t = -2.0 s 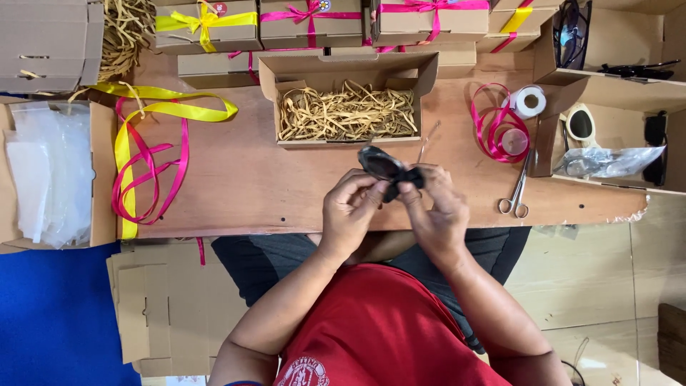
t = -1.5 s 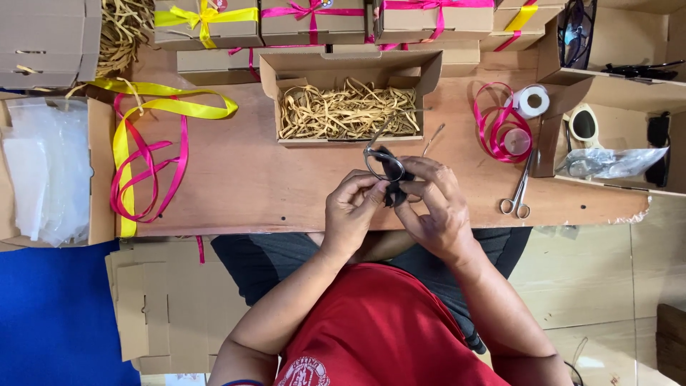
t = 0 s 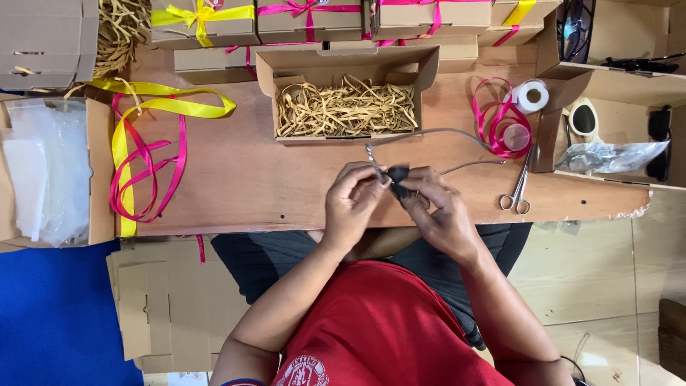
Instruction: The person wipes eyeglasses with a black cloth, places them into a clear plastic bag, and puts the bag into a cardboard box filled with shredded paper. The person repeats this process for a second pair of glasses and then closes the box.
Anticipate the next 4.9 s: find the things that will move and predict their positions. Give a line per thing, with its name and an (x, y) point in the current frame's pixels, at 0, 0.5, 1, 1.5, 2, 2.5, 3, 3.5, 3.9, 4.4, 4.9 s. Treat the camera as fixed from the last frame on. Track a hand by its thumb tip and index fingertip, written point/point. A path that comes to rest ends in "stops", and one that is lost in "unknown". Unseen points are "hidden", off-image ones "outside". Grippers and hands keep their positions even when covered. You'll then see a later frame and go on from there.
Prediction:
thin-framed round eyeglasses: (384, 178) (381, 178) (398, 186) (404, 190) (396, 189) (394, 186) (322, 166) (330, 168) (345, 170) (351, 170) (339, 164)
black cleaning cloth: (399, 182) (399, 201) (404, 176) (406, 169) (406, 178) (418, 177) (464, 147) stops
left hand: (390, 181)/(386, 171) (383, 179)/(379, 170) (393, 191)/(391, 182) (399, 200)/(395, 194) (393, 201)/(391, 192) (386, 200)/(389, 187) (322, 166)/(325, 156) (338, 167)/(339, 155) (356, 174)/(354, 162) (360, 172)/(359, 162) (347, 164)/(349, 157)
right hand: (405, 191)/(397, 182) (402, 201)/(396, 195) (403, 181)/(402, 173) (406, 179)/(407, 169) (407, 180)/(408, 171) (434, 181)/(435, 172) (480, 162)/(500, 142) (397, 171)/(397, 162) (373, 172)/(364, 160) (398, 164)/(400, 132) (366, 191)/(365, 174)

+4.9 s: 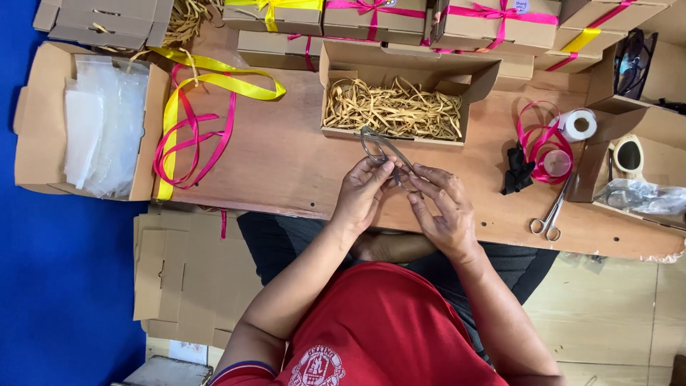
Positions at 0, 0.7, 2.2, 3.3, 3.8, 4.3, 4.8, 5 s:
thin-framed round eyeglasses: (390, 163) (383, 175) (368, 164) stops
left hand: (388, 167)/(390, 161) (348, 166)/(351, 156) (333, 166)/(329, 167) (325, 159)/(321, 164) (291, 150)/(287, 145) (126, 162)/(122, 146) (137, 155)/(121, 141) (126, 147)/(118, 139)
right hand: (407, 195)/(410, 178) (418, 174)/(413, 168) (419, 176)/(424, 158) (426, 158)/(426, 147) (425, 154)/(429, 143) stops

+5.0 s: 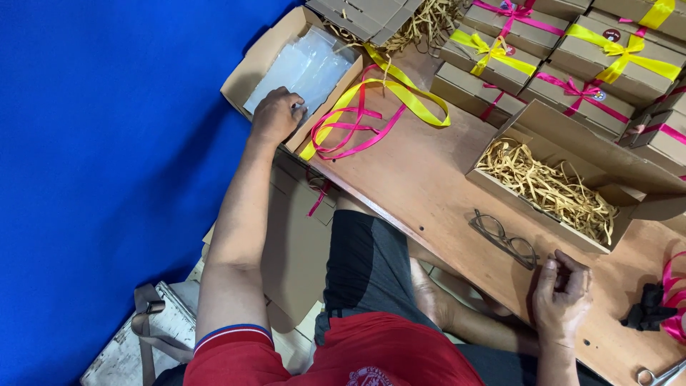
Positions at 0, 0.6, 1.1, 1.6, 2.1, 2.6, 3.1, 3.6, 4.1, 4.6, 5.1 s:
thin-framed round eyeglasses: (505, 238) (505, 238) (505, 238) (505, 238) (505, 238) (505, 238) (505, 238) (505, 238) (505, 238) (495, 243) (495, 259)
clear plastic bag: hidden hidden hidden hidden (292, 63) (380, 134) (437, 207) (438, 210) (440, 204) (428, 195) (430, 193)
left hand: (298, 111)/(298, 103) (301, 85)/(298, 73) (306, 107)/(306, 91) (296, 100)/(300, 98) (277, 66)/(281, 61) (367, 120)/(363, 117) (419, 190)/(417, 190) (451, 239)/(442, 234) (450, 228)/(442, 241) (440, 212)/(434, 225) (444, 213)/(436, 227)
right hand: (551, 264)/(559, 258) (550, 265)/(557, 258) (550, 265)/(557, 259) (552, 266)/(558, 259) (552, 267)/(557, 261) (554, 270)/(561, 262) (493, 275)/(495, 261) (465, 244)/(459, 249) (491, 262)/(497, 259) (488, 260)/(518, 240) (488, 271)/(505, 262)

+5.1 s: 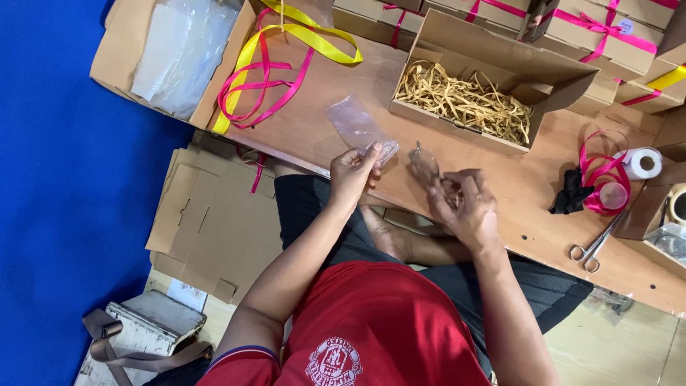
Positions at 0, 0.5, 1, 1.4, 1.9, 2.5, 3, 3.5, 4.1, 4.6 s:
thin-framed round eyeglasses: (434, 177) (422, 183) (415, 179) (415, 181) (409, 172) (402, 165) (384, 161) (385, 153) (396, 166) (411, 159)
clear plastic bag: (361, 130) (364, 132) (358, 137) (367, 126) (373, 130) (382, 137) (384, 159) (387, 158) (408, 168) (412, 158)
left hand: (379, 146)/(376, 162) (383, 151)/(378, 166) (385, 155)/(381, 166) (391, 161)/(388, 167) (405, 168)/(401, 176) (408, 171)/(405, 183) (416, 190)/(412, 195) (414, 188)/(413, 192) (369, 155)/(377, 162) (375, 148)/(381, 153)
right hand: (432, 190)/(445, 177) (424, 193)/(433, 177) (418, 191)/(429, 174) (417, 189)/(428, 174) (412, 183)/(426, 166) (434, 193)/(432, 190) (419, 189)/(422, 178) (421, 183)/(418, 184) (448, 175)/(449, 177) (458, 166)/(454, 162)

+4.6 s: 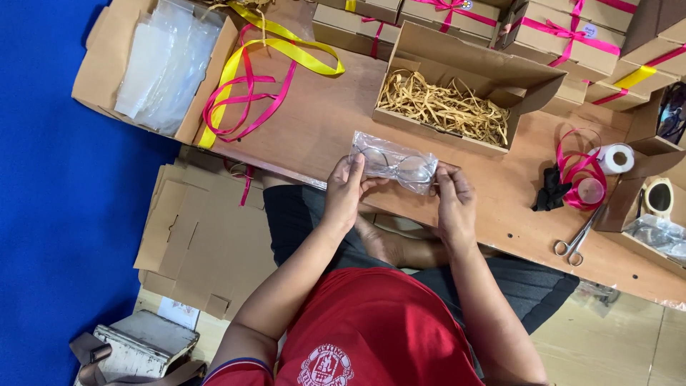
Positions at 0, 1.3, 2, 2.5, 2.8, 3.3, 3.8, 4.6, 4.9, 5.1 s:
thin-framed round eyeglasses: (393, 165) (414, 106) stops
clear plastic bag: (394, 164) (415, 106) stops
left hand: (359, 156)/(365, 160) (373, 148)/(375, 145) (374, 151)/(376, 148) (374, 152)/(376, 149) (376, 151)/(378, 148) (379, 155)/(382, 153) (380, 152)/(382, 150) (382, 151)/(375, 161) (379, 151)/(376, 160) (382, 150)/(380, 153)
right hand: (438, 169)/(435, 166) (441, 119)/(454, 119) (438, 121)/(444, 109) (435, 125)/(441, 112) (443, 130)/(447, 131) (438, 173)/(443, 180) (430, 174)/(434, 172) (513, 174)/(498, 178) outside outside

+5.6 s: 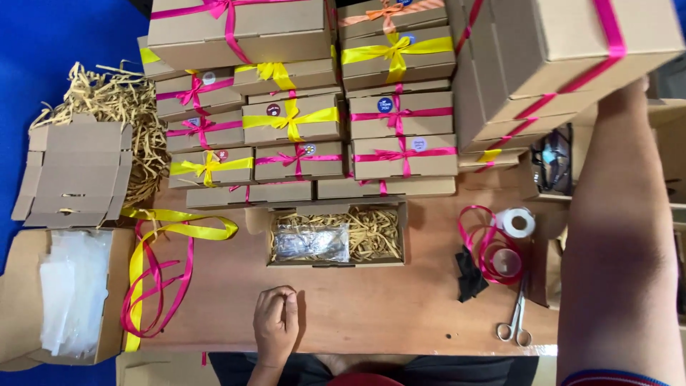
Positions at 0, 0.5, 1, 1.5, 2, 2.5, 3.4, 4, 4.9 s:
black cleaning cloth: (468, 276) (468, 276) (468, 276) (468, 276) (468, 276) (468, 276) (475, 278) (384, 306) (355, 337)
wire-framed eyeglasses: hidden hidden hidden hidden (628, 139) (384, 304) (362, 310) (369, 323) (375, 312)
left hand: (294, 297)/(294, 299) (293, 295)/(293, 299) (292, 300)/(290, 306) (289, 301)/(287, 306) (291, 305)/(289, 309) (385, 355)/(358, 301) (366, 334)/(347, 309) (373, 344)/(358, 319) (364, 343)/(355, 311)
right hand: (585, 30)/(594, 38) (560, 50)/(566, 57) unknown

